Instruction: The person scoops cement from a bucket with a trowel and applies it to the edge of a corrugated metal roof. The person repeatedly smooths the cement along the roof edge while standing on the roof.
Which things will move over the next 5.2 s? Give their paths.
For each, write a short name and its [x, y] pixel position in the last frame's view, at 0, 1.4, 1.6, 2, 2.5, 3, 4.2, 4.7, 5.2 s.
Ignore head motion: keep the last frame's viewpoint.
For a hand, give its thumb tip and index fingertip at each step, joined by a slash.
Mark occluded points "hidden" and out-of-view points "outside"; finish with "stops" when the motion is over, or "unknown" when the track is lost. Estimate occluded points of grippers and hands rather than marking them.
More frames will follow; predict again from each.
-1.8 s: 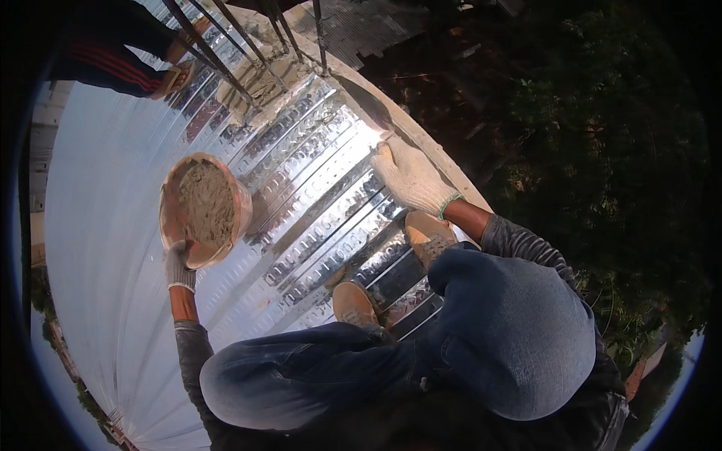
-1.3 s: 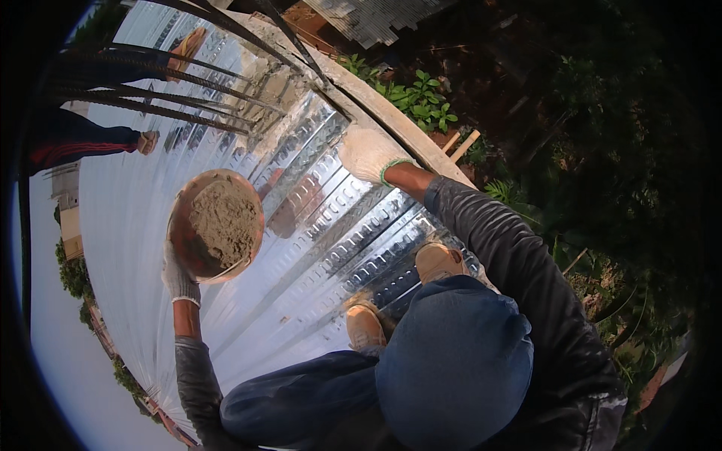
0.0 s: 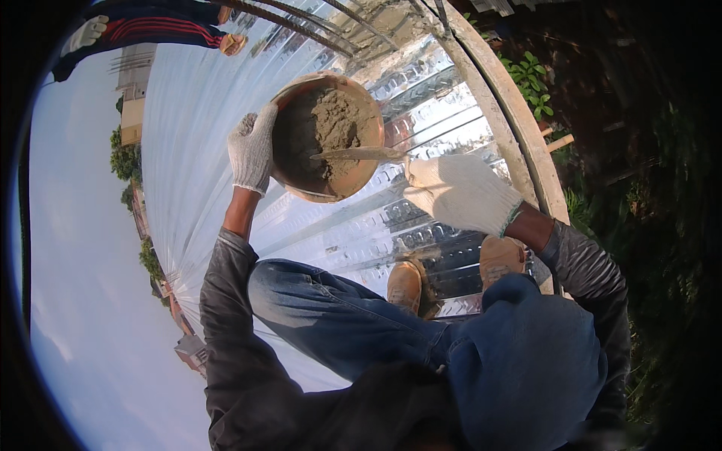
orange bucket of cement: [324, 138] [310, 132] [297, 134] [298, 137] [296, 139] [301, 137] stops
metal trowel with wooden handle: [367, 153] [480, 101] [480, 110] [473, 78] [488, 79] [501, 72] [482, 6] outside [495, 63]
left hand: [274, 105]/[274, 126] [249, 114]/[254, 120] [240, 121]/[246, 124] [241, 131]/[247, 133] [240, 133]/[246, 134] [243, 132]/[249, 133] stops
right hand: [420, 196]/[422, 181] [463, 145]/[468, 134] [462, 155]/[468, 147] [473, 116]/[477, 109] [477, 126]/[484, 119] [490, 125]/[497, 119] [466, 28]/[475, 39] [466, 20]/[475, 31] [502, 95]/[513, 104]

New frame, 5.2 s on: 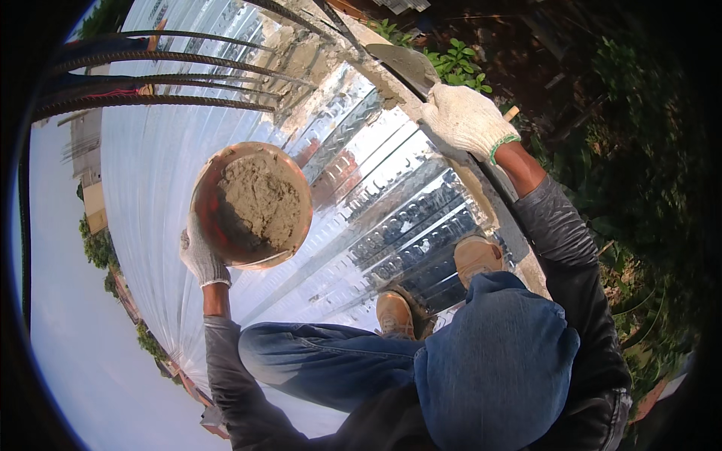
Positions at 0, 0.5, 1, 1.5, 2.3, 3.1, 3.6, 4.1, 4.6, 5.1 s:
metal trowel with wooden handle: [411, 71] [429, 78] [427, 113] [444, 106] [408, 101] [394, 88] [392, 92] [400, 89] [375, 65] [393, 150]
right hand: [425, 102]/[441, 106] [433, 123]/[444, 122] [465, 163]/[468, 150] [476, 150]/[480, 132] [418, 145]/[425, 139] [405, 143]/[407, 127] [397, 154]/[401, 143] [414, 137]/[419, 126] [404, 102]/[406, 95] [409, 207]/[419, 196]

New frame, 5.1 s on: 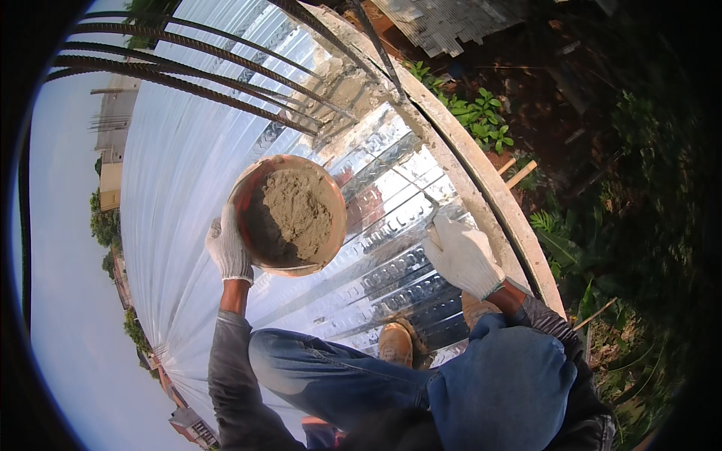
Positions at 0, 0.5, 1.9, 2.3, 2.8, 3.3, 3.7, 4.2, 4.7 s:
orange bucket of cement: [288, 214] [287, 216] [290, 216] [293, 234] [296, 227] [295, 222] [295, 216] [298, 213] [302, 213]
metal trowel with wooden handle: [420, 189] [406, 195] [283, 226] [312, 252] [318, 260] [387, 166] [438, 100] [438, 127] [419, 165]
left hand: [226, 207]/[238, 219] [227, 205]/[237, 219] [237, 209]/[250, 219] [248, 226]/[262, 241] [247, 221]/[258, 234] [238, 215]/[245, 221] [243, 199]/[250, 214] [252, 189]/[254, 209] [254, 192]/[256, 210]
right hand: [428, 243]/[437, 233] [421, 260]/[429, 244] [314, 251]/[347, 244] [337, 264]/[371, 249] [352, 278]/[366, 269] [419, 205]/[426, 208] [457, 147]/[467, 166] [462, 177]/[463, 189] [445, 215]/[450, 225]

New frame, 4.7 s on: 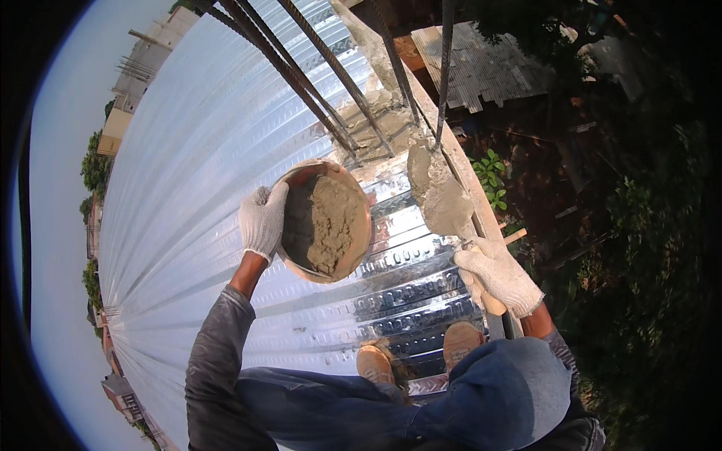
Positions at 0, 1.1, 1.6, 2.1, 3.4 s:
orange bucket of cement: [320, 221] [318, 223] [323, 221] [281, 222] [289, 216]
metal trowel with wooden handle: [447, 206] [460, 75] [498, 183] [476, 203] [309, 251]
left hand: [282, 186]/[275, 204] [276, 198]/[266, 225] [287, 191]/[278, 215] [239, 202]/[240, 204] [242, 211]/[253, 216]
right hand: [459, 254]/[460, 264] [448, 104]/[454, 108] [496, 234]/[507, 222] [456, 266]/[462, 261] [354, 262]/[366, 246]

